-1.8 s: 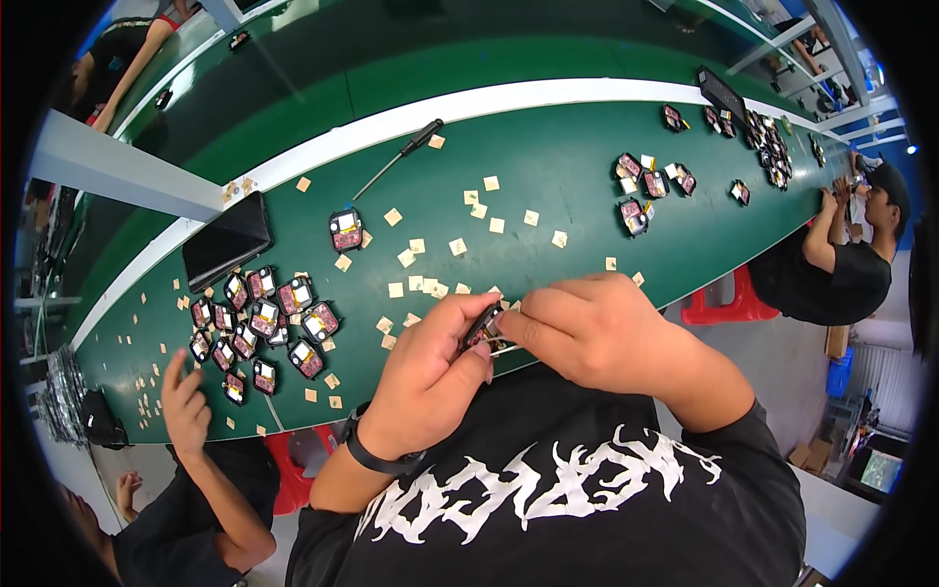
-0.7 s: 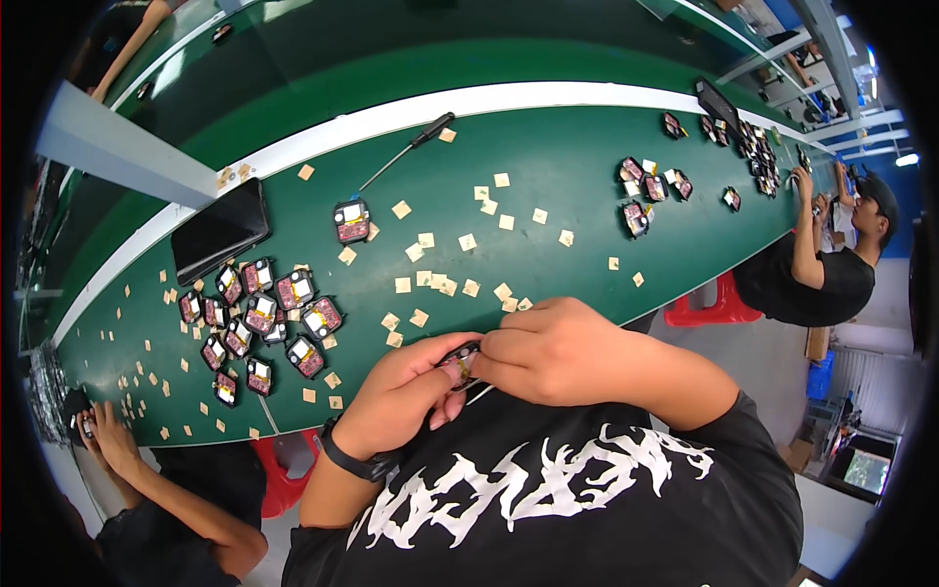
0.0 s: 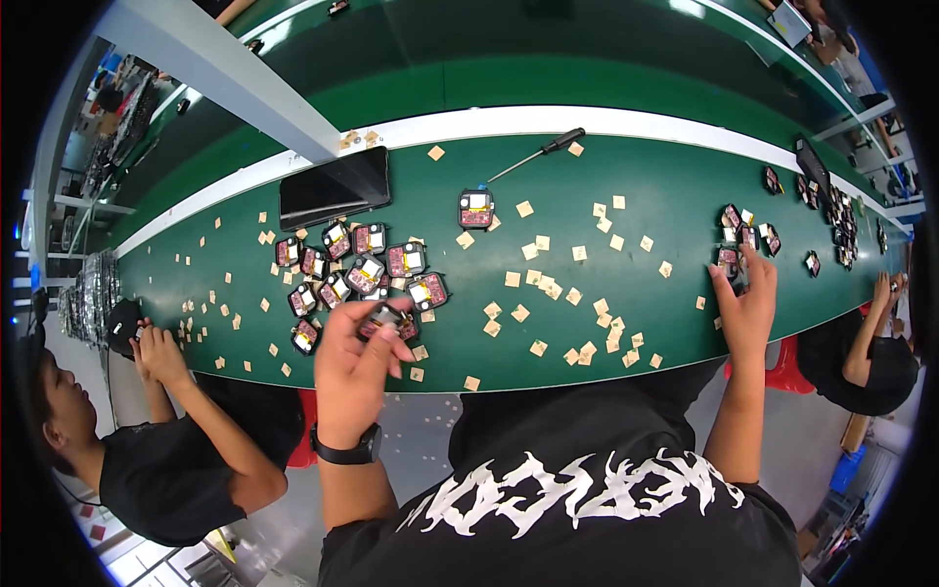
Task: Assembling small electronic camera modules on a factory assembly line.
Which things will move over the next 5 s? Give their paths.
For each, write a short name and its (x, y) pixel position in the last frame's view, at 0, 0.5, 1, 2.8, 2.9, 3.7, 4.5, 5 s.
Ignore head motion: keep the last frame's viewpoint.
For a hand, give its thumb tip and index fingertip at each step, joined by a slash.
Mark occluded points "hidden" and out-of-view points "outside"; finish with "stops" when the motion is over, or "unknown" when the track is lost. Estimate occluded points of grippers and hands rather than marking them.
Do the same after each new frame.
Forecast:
black camera module with pink circuit board: (384, 321) (338, 285) hidden hidden hidden hidden hidden hidden
black camera module with pink circuit board: (729, 261) (689, 294) (632, 309) (603, 296) (602, 297) (602, 301) (597, 300) (593, 303)
metal tweezers: hidden hidden (660, 319) (615, 317) (615, 317) (630, 311) (628, 315) (632, 298)
left hand: (386, 329)/(379, 300) (350, 267)/(321, 238) (594, 301)/(606, 286) (582, 304)/(585, 273) (582, 304)/(584, 274) (580, 309)/(578, 287) (587, 309)/(589, 294) (581, 313)/(583, 294)
right hand: (718, 270)/(744, 246) (655, 313)/(687, 277) (641, 334)/(654, 305) (610, 325)/(624, 322) (610, 325)/(625, 321) (609, 325)/(608, 295) (603, 312)/(599, 307) (595, 302)/(598, 296)

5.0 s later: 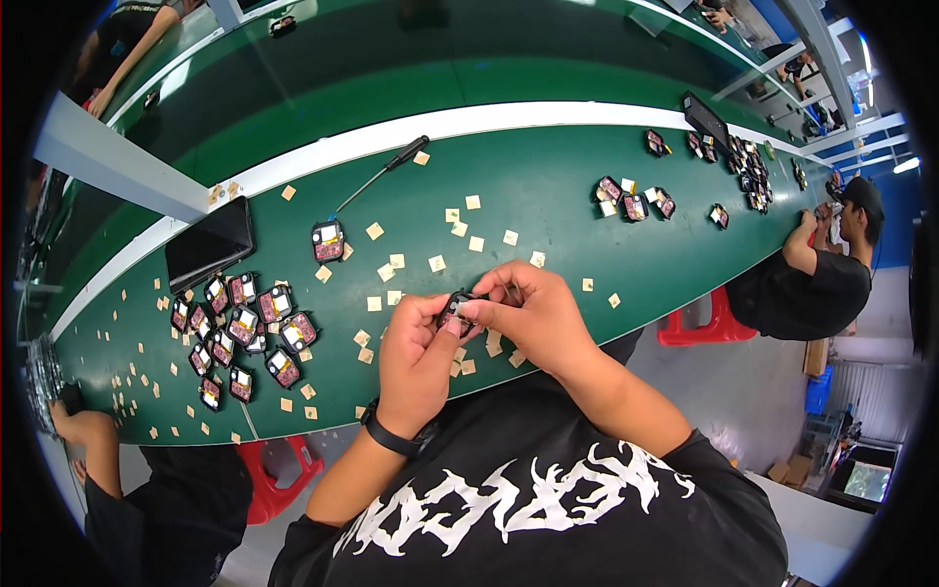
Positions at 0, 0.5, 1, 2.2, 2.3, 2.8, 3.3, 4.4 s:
black camera module with pink circuit board: (456, 311) (451, 305) (463, 318) (203, 325) (202, 325) hidden hidden hidden
black camera module with pink circuit board: (607, 191) (607, 191) (607, 191) (537, 251) (531, 257) (485, 284) (448, 319) (461, 330)
metal tweezers: (509, 295) (503, 294) hidden (556, 277) (555, 278) (551, 295) (546, 316) (531, 322)
left hand: (457, 322)/(455, 302) (458, 320)/(453, 295) (468, 327)/(469, 295) (207, 328)/(196, 307) (205, 323)/(189, 302) (462, 328)/(459, 282) (459, 327)/(452, 307) (473, 343)/(476, 326)
right hand: (469, 307)/(474, 301) (465, 301)/(468, 298) (544, 307)/(525, 308) (550, 279)/(552, 256) (546, 280)/(549, 261) (504, 311)/(512, 283) (522, 317)/(547, 325) (506, 334)/(520, 320)

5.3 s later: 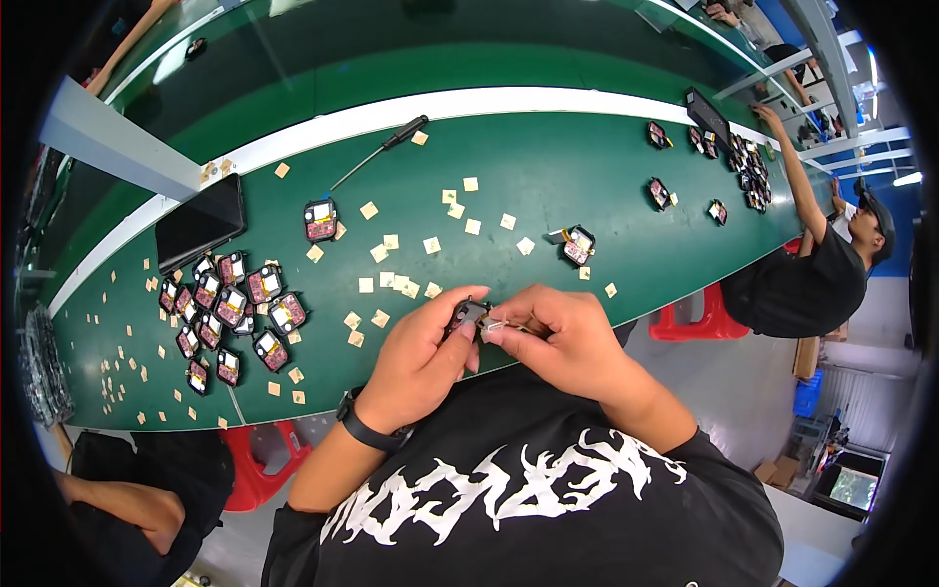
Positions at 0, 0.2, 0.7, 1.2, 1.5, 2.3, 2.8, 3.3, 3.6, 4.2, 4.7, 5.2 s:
black camera module with pink circuit board: (468, 317) (471, 317) (480, 315) (478, 316) (468, 322) (452, 342) (190, 316) hidden hidden hidden hidden hidden
black camera module with pink circuit board: (577, 245) (577, 245) (577, 245) (577, 245) (577, 245) (577, 245) (571, 248) (539, 273) (487, 286) (470, 289) (474, 298) (480, 307)
metal tweezers: (514, 326) (517, 325) (516, 328) hidden hidden hidden hidden hidden (554, 284) (511, 293) (503, 300) (528, 300)
small tan square adhesive backing: hidden hidden hidden hidden hidden hidden hidden hidden hidden (480, 282) (483, 294) (497, 291)
left hand: (468, 327)/(485, 300) (467, 329)/(484, 293) (472, 331)/(487, 289) (467, 338)/(483, 285) (470, 331)/(472, 284) (442, 359)/(446, 309) (181, 315)/(180, 308) (405, 301)/(402, 246) (477, 307)/(469, 273) (472, 302)/(451, 275) (471, 311)/(463, 281) (482, 312)/(477, 281)
right hand: (498, 334)/(502, 321) (493, 331)/(500, 324) (493, 332)/(495, 326) (482, 315)/(492, 296) (480, 316)/(482, 318) (502, 351)/(503, 322) (572, 271)/(593, 235) (532, 307)/(560, 248) (510, 323)/(528, 262) (517, 307)/(526, 298) (511, 312)/(522, 303) (503, 309)/(507, 295)

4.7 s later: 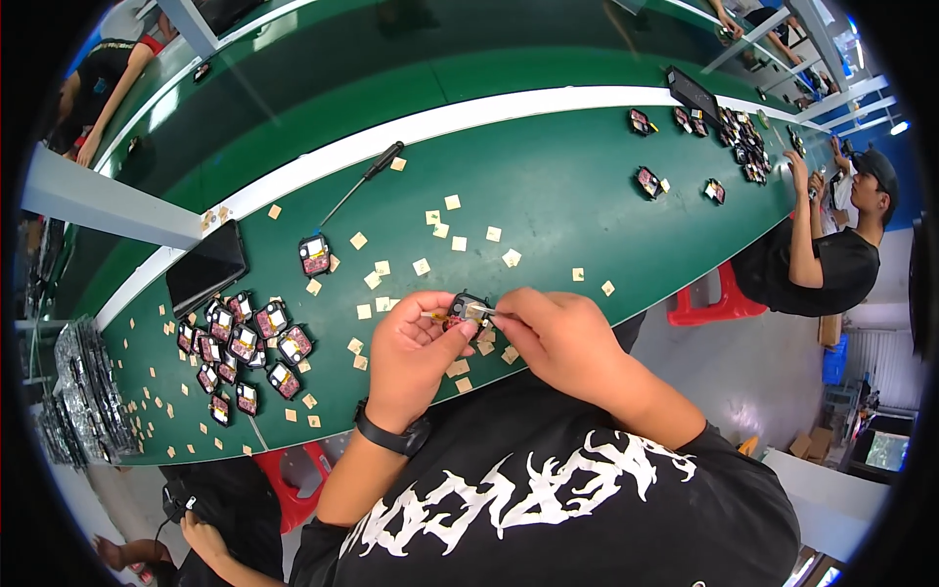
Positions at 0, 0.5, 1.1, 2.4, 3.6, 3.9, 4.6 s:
black camera module with pink circuit board: (468, 313) (474, 321) (470, 317) (465, 313) (471, 340) (467, 347) (459, 355)
metal tweezers: (494, 313) (518, 310) (519, 311) hidden hidden hidden (491, 411)
small tan square adhesive backing: (475, 308) (487, 305) (495, 302) (488, 290) (508, 293) (500, 302) hidden
left hand: (465, 325)/(455, 297) (476, 326)/(469, 296) (470, 320)/(474, 300) (458, 323)/(464, 306) (467, 357)/(477, 317) (453, 368)/(465, 317) (444, 367)/(465, 326)
right hand: (504, 323)/(514, 313) (494, 321)/(497, 307) (494, 321)/(494, 306) (474, 319)/(487, 314) (485, 336)/(491, 327) (479, 345)/(481, 335) (495, 383)/(478, 375)

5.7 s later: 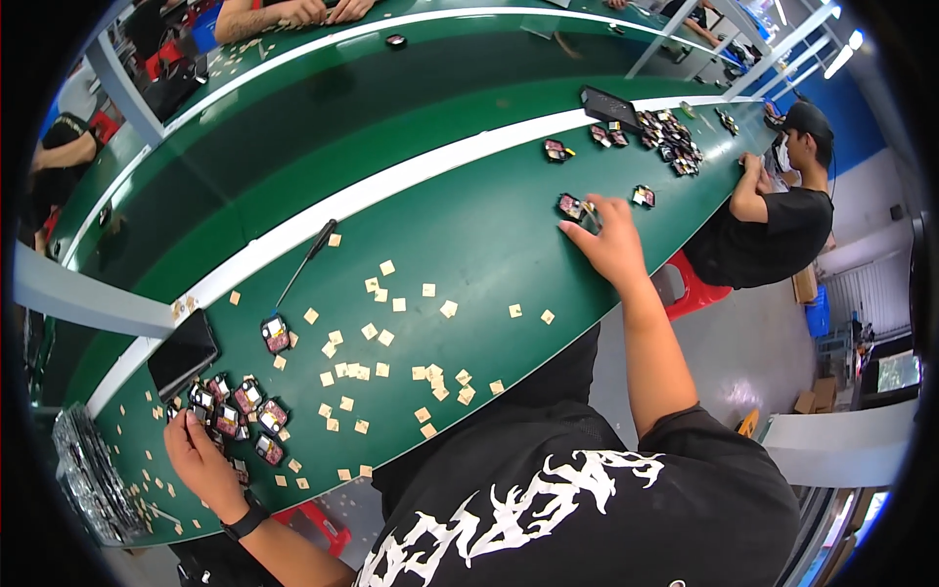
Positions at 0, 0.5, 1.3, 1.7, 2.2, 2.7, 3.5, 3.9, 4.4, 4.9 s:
black camera module with pink circuit board: (572, 208) (485, 265) (409, 365) (417, 363) (408, 367) stops
metal tweezers: hidden (507, 267) (473, 348) (443, 365) (443, 366) (456, 353) (454, 356) (451, 328) (465, 353) (447, 382)
small tan square adhesive backing: hidden hidden (416, 358) (419, 350) (423, 341) (427, 332) hidden hidden hidden (429, 383)
left hand: (186, 418)/(182, 412) (394, 387)/(380, 361) (408, 368)/(405, 349) (415, 375)/(410, 357) (404, 372)/(401, 356) (414, 373)/(408, 348) (416, 375)/(416, 351) (415, 378)/(418, 353) (408, 376)/(409, 350) (409, 379)/(407, 351)
right hand: (566, 226)/(593, 197) (492, 284)/(499, 262) (456, 361)/(479, 358) (456, 375)/(460, 364) (449, 375)/(450, 360) (433, 364)/(436, 351) (431, 365)/(430, 360) (425, 361)/(443, 354) (437, 369)/(437, 361) (444, 381)/(432, 371)

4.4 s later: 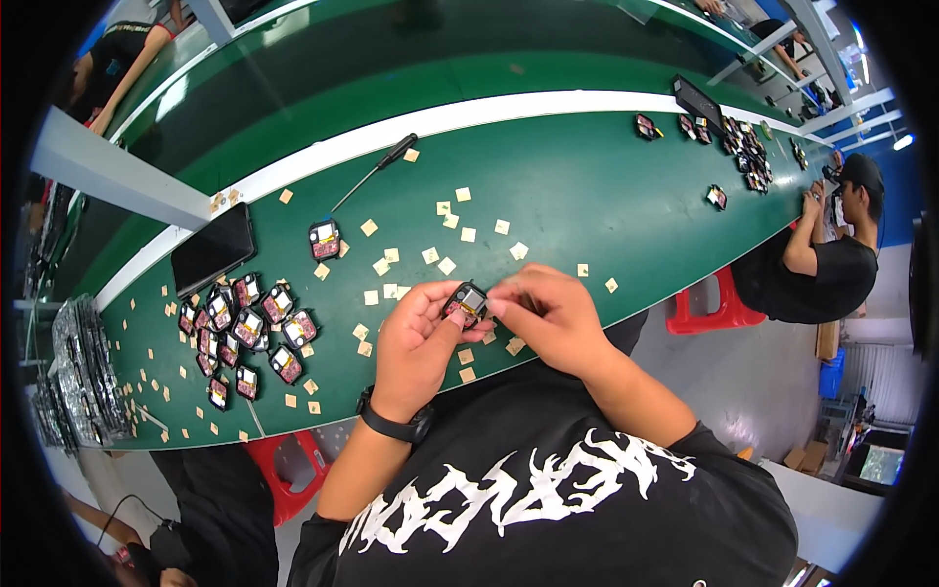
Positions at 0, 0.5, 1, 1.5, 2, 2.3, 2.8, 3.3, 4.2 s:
black camera module with pink circuit board: (465, 305) (467, 304) (470, 305) (478, 315) (486, 313) (483, 309) (246, 319) (203, 311) hidden
black camera module with pink circuit board: (716, 197) (716, 197) (716, 197) (716, 197) (716, 197) (716, 197) (709, 179) (663, 200) (497, 344)
metal tweezers: (525, 302) (499, 329) (528, 302) (553, 308) (512, 328) hidden hidden hidden (518, 356)
small tan square adhesive backing: hidden (480, 326) (505, 286) hidden hidden hidden hidden hidden hidden
left hand: (460, 313)/(466, 287) (459, 317)/(463, 287) (469, 319)/(467, 275) (474, 325)/(482, 289) (470, 333)/(486, 285) (473, 329)/(487, 285) (256, 329)/(239, 308) (227, 309)/(201, 295) (470, 333)/(472, 294)
right hand: (492, 312)/(493, 304) (495, 327)/(487, 313) (511, 306)/(505, 290) (523, 310)/(534, 308) (522, 340)/(526, 323) (565, 289)/(570, 281) (698, 174)/(711, 175) (654, 211)/(667, 191) (515, 351)/(485, 302)

